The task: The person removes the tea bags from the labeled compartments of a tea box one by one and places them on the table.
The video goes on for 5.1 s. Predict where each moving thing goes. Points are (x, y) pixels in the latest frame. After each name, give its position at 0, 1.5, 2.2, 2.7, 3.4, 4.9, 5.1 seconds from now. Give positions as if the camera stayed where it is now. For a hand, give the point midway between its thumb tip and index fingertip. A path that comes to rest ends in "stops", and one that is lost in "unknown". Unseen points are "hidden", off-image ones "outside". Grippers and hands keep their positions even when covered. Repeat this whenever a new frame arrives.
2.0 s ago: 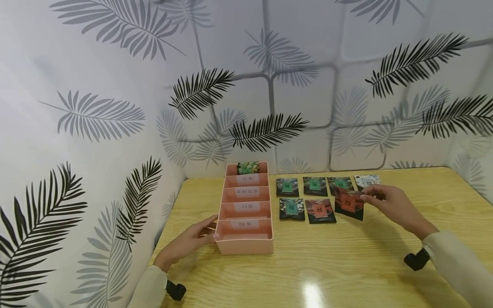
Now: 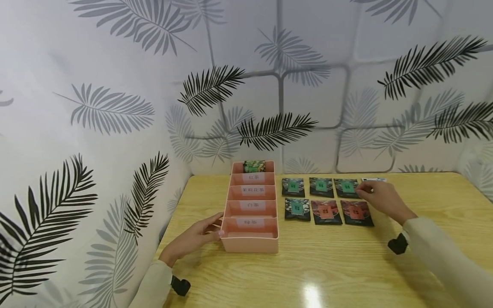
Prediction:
right hand: (347, 188) (300, 175) (279, 168) (266, 165) (261, 164) (264, 159) (266, 155)

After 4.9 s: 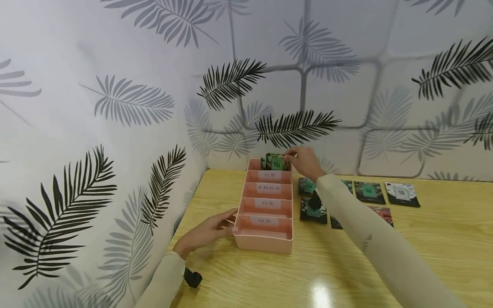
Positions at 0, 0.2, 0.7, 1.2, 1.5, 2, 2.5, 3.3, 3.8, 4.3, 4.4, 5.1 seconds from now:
green and black tea bag: (277, 163) (278, 160) (282, 162) (291, 168) (298, 173) (311, 178) (329, 183) (364, 193) (386, 201) (409, 216) (412, 217) (421, 223)
right hand: (282, 157) (283, 154) (288, 153) (297, 159) (303, 163) (315, 168) (333, 172) (363, 177) (383, 184) (404, 195) (406, 196) (409, 201)

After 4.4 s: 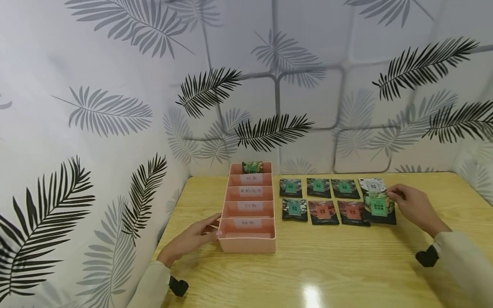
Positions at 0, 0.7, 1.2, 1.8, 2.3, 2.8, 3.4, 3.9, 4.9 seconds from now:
right hand: (376, 189) (380, 194) (379, 193) (370, 185) (353, 180) (332, 174) (313, 166) (300, 164) (271, 162)

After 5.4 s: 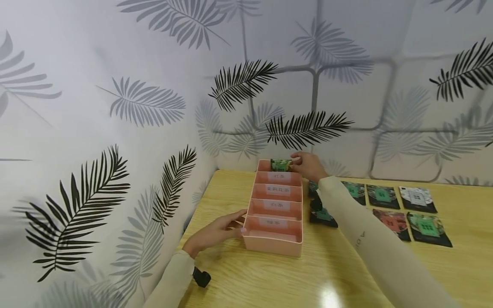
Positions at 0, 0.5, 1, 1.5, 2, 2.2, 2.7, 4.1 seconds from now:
green and black tea bag: (281, 166) (281, 166) (282, 167) (287, 162) (291, 160) (294, 163) (305, 171) (326, 198)
right hand: (289, 160) (286, 164) (286, 164) (291, 156) (296, 153) (299, 154) (311, 162) (332, 186)

